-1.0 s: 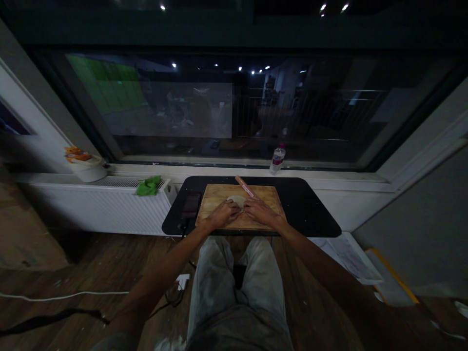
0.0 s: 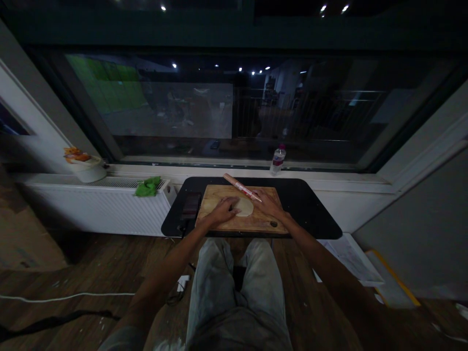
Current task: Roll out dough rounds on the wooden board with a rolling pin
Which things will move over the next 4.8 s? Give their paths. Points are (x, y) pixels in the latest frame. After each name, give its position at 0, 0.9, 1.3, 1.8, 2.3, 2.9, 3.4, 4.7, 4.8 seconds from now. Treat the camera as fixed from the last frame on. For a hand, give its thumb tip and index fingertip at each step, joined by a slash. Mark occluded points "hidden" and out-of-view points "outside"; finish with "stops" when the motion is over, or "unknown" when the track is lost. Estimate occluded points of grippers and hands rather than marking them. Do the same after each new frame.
red and white rolling pin: (244, 189) (242, 207) (243, 208) (244, 212) (243, 213) (244, 215) (244, 212) (244, 204) (243, 204)
left hand: (237, 208)/(239, 201) (230, 197)/(232, 188) (232, 200)/(231, 193) (232, 205)/(232, 200) (231, 207)/(232, 201) (231, 209)/(231, 201) (232, 205)/(233, 199) (232, 193)/(230, 190) (231, 192)/(230, 190)
right hand: (253, 198)/(248, 191) (251, 199)/(249, 191) (252, 198)/(255, 190) (255, 205)/(255, 195) (256, 206)/(257, 200) (256, 208)/(257, 204) (256, 204)/(257, 199) (253, 191)/(256, 185) (253, 192)/(257, 185)

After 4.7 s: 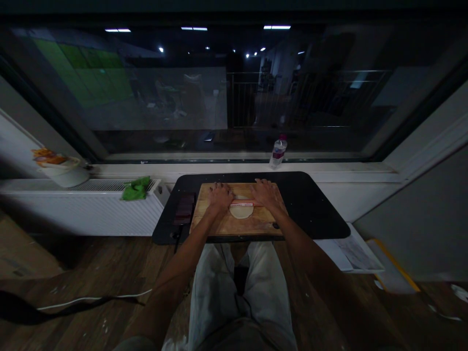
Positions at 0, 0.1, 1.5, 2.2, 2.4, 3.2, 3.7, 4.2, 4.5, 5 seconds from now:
red and white rolling pin: (243, 202) (242, 202) (245, 206) (246, 210) (246, 210) (246, 214) (247, 213) (245, 209) (244, 208) (244, 205)
left hand: (229, 190)/(227, 188) (229, 189)/(227, 187) (232, 197)/(229, 196) (232, 205)/(230, 204) (232, 207)/(231, 206) (233, 209)/(234, 208) (233, 210)/(233, 208) (233, 202)/(233, 199) (233, 198)/(233, 199) (232, 193)/(231, 194)
right hand: (252, 187)/(256, 181) (253, 189)/(256, 180) (258, 196)/(258, 187) (257, 200)/(258, 193) (257, 201)/(257, 194) (259, 205)/(259, 200) (259, 205)/(259, 202) (257, 199)/(258, 197) (256, 197)/(258, 193) (254, 193)/(255, 191)

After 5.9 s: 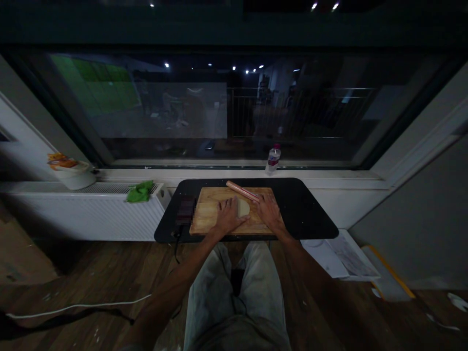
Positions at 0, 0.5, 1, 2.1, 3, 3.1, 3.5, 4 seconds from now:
red and white rolling pin: (244, 192) (244, 193) (238, 198) (238, 204) (240, 210) (240, 209) (241, 212) (240, 214)
left hand: (247, 215)/(236, 197) (237, 220)/(239, 197) (219, 191)/(222, 188) (226, 195)/(225, 185) (227, 203)/(226, 194) (227, 203)/(226, 196) (227, 206)/(226, 200) (225, 208)/(224, 202)
right hand: (256, 200)/(256, 195) (257, 200)/(256, 195) (248, 203)/(245, 198) (248, 194)/(250, 185) (253, 203)/(251, 191) (253, 203)/(251, 192) (253, 204)/(251, 193) (253, 205)/(253, 198)

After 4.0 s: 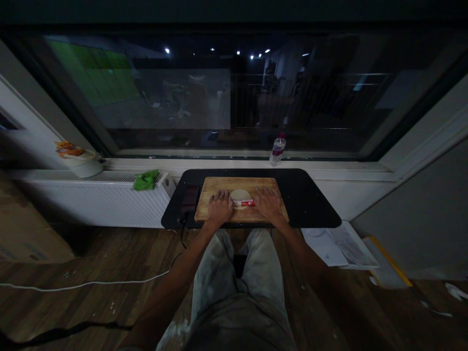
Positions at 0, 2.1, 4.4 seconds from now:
left hand: (229, 198)/(228, 192) (227, 186)/(226, 182) (225, 190)/(224, 189)
right hand: (257, 195)/(257, 188) (250, 178)/(253, 178) unknown

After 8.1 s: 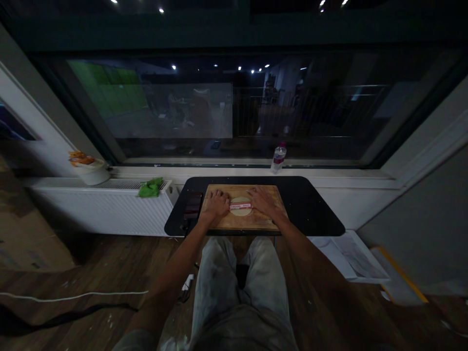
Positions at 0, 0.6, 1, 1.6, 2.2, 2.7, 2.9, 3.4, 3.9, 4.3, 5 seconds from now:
left hand: (227, 199)/(227, 198) (228, 199)/(229, 199) (228, 201)/(229, 200) (228, 204)/(229, 199) (228, 201)/(229, 197) (228, 194)/(229, 189) (227, 192)/(229, 186) (228, 187)/(229, 180) (227, 191)/(228, 188) (228, 195)/(230, 191) (228, 201)/(228, 196)
right hand: (251, 198)/(246, 191) (253, 200)/(252, 194) (254, 202)/(255, 200) (255, 206)/(257, 201) (254, 202)/(255, 197) (253, 193)/(253, 191) (252, 189)/(253, 190) (254, 182)/(255, 184) (253, 188)/(254, 185) (253, 193)/(254, 186) (255, 201)/(254, 191)

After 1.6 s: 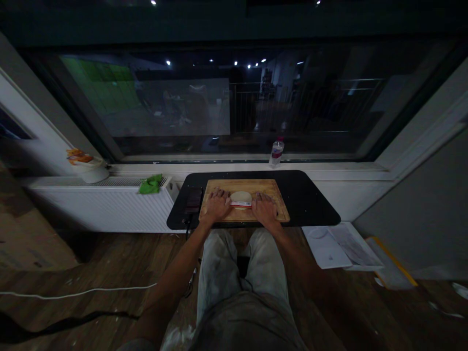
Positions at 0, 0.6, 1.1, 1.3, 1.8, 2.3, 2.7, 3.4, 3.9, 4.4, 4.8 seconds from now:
left hand: (228, 198)/(229, 194) (228, 195)/(229, 192) (228, 189)/(229, 184) (227, 187)/(229, 181) (227, 182)/(229, 176) (227, 187)/(228, 183) (228, 190)/(229, 186) (228, 195)/(228, 191) (228, 197)/(228, 192) stops
right hand: (255, 199)/(256, 195) (254, 196)/(255, 191) (252, 187)/(252, 186) (251, 184)/(252, 185) (253, 176)/(254, 179) (252, 183)/(254, 180) (253, 187)/(253, 181) (254, 195)/(254, 186) (255, 196)/(255, 187) (256, 198)/(256, 191) (256, 200)/(257, 194)

